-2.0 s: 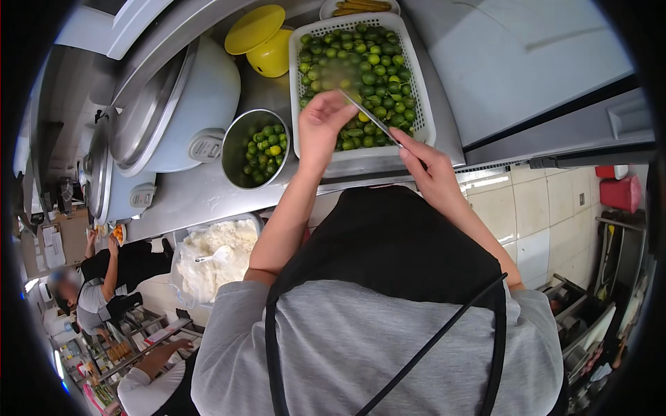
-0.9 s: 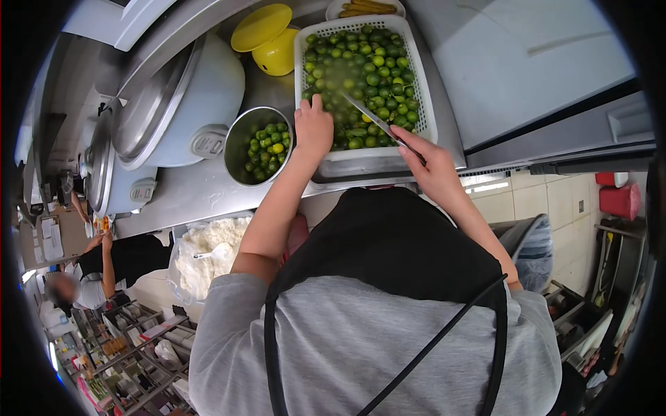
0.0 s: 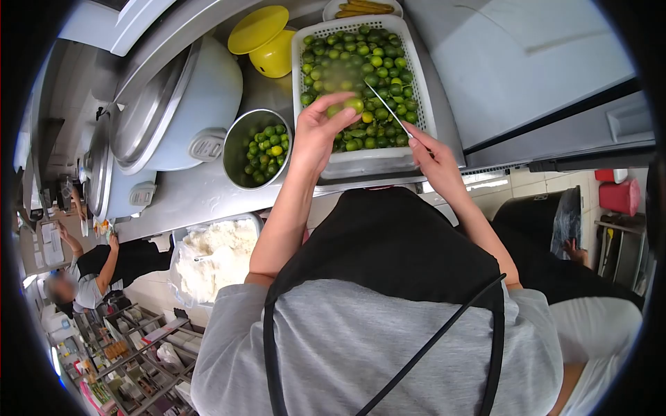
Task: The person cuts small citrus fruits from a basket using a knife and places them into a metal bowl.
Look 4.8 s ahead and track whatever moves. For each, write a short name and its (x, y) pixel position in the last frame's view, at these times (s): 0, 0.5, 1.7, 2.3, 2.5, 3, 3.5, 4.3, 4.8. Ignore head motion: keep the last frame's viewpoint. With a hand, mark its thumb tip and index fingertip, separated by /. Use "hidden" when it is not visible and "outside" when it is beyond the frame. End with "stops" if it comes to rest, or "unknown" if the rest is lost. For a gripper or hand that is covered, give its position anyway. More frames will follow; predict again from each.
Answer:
small metal knife: (399, 121) (380, 124) (398, 119) (382, 125) (394, 123) (381, 124) (382, 129) (405, 117) (400, 116)
small green citrus fruit: (355, 105) (333, 108) hidden hidden hidden hidden hidden hidden hidden
small green citrus fruit: hidden hidden (338, 110) (353, 110) (358, 109) (348, 103) (339, 97) hidden hidden
left hand: (350, 109)/(352, 94) (352, 109)/(347, 96) (341, 123)/(341, 106) (349, 113)/(350, 101) (354, 115)/(355, 100) (350, 110)/(348, 96) (347, 104)/(338, 90) (257, 135)/(246, 123) (338, 128)/(339, 113)
right hand: (409, 145)/(402, 133) (399, 148)/(393, 128) (417, 147)/(411, 128) (400, 148)/(392, 133) (406, 142)/(399, 129) (401, 149)/(394, 129) (406, 156)/(398, 136) (424, 150)/(419, 135) (420, 146)/(416, 128)

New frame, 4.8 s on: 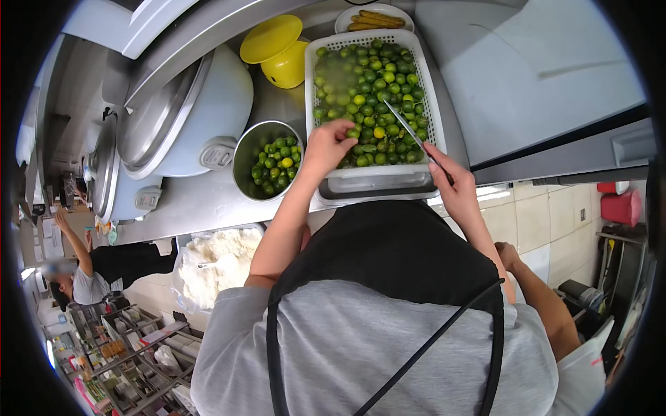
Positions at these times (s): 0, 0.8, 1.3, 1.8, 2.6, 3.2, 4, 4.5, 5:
small metal knife: (413, 135) (379, 136) (396, 145) (405, 138) (389, 151) (391, 156) (404, 147) (402, 132) (386, 141)
small green citrus fruit: (353, 133) (353, 122) (292, 127) hidden hidden hidden hidden hidden hidden
small green citrus fruit: hidden hidden hidden hidden (348, 124) (347, 119) (264, 152) hidden hidden
small green citrus fruit: hidden hidden hidden hidden hidden hidden hidden (320, 112) (352, 118)
left hand: (351, 144)/(352, 129) (358, 129)/(353, 115) (285, 131)/(283, 120) (347, 162)/(338, 153) (350, 131)/(346, 116) (351, 127)/(343, 110) (281, 152)/(276, 140) (317, 120)/(321, 104) (351, 126)/(349, 109)
right hand: (432, 166)/(428, 148) (401, 159)/(393, 140) (416, 168)/(408, 149) (425, 163)/(417, 142) (408, 175)/(402, 154) (411, 179)/(404, 160) (426, 171)/(419, 152) (417, 156)/(409, 138) (409, 168)/(400, 148)

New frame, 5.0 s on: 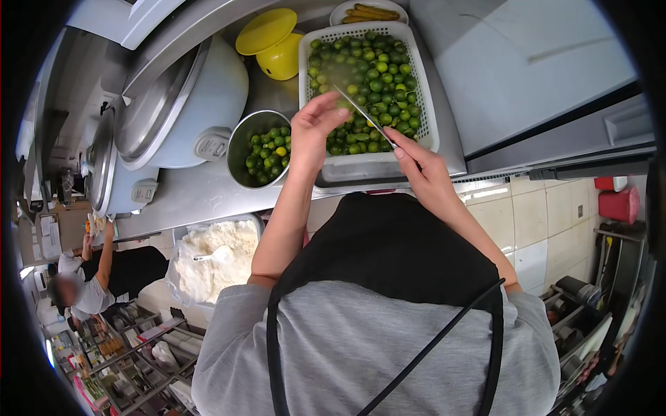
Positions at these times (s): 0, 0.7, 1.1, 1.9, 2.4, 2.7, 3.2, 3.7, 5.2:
small metal knife: (376, 125) (380, 125) (382, 125) (386, 125) (379, 124) (390, 132) (396, 124) (378, 132) (393, 128)
small green citrus fruit: (343, 104) (350, 104) (349, 102) (356, 103) (362, 118) (265, 133) hidden hidden hidden
small green citrus fruit: hidden hidden hidden hidden hidden hidden (331, 119) (343, 108) hidden
left hand: (342, 111)/(340, 95) (347, 111)/(348, 97) (348, 108)/(347, 94) (355, 108)/(353, 93) (358, 118)/(360, 109) (267, 135)/(261, 126) (331, 128)/(330, 118) (342, 115)/(339, 101) (303, 135)/(297, 125)

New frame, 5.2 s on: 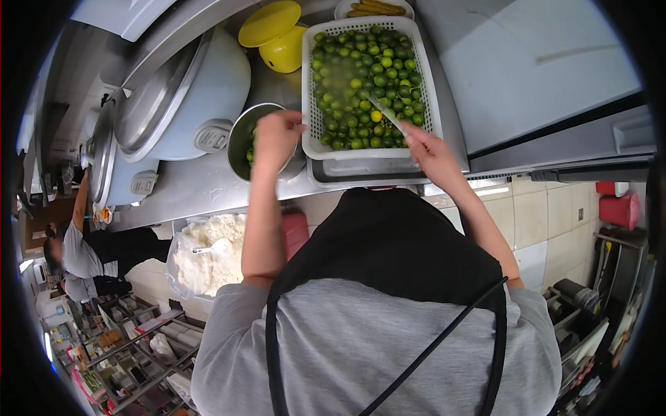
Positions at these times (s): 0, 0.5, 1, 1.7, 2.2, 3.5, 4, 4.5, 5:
small metal knife: (396, 124) (394, 126) (379, 124) (382, 124) (397, 117) (392, 113) (390, 130) (391, 139) (400, 123)
small green citrus fruit: hidden (351, 107) (358, 111) (361, 111) (256, 129) hidden hidden hidden hidden
small green citrus fruit: hidden hidden hidden hidden hidden (381, 118) (358, 105) (305, 108) hidden
left hand: (305, 129)/(299, 119) (351, 118)/(350, 101) (362, 121)/(360, 106) (364, 117)/(360, 104) (274, 124)/(269, 116) (381, 127)/(377, 109) (361, 112)/(354, 97) (300, 109)/(299, 102) (369, 130)/(370, 116)
right hand: (415, 135)/(409, 115) (413, 151)/(406, 128) (400, 149)/(393, 129) (403, 148)/(395, 128) (416, 146)/(411, 119) (410, 139)/(404, 118) (410, 155)/(402, 133) (409, 162)/(401, 140) (417, 147)/(410, 126)

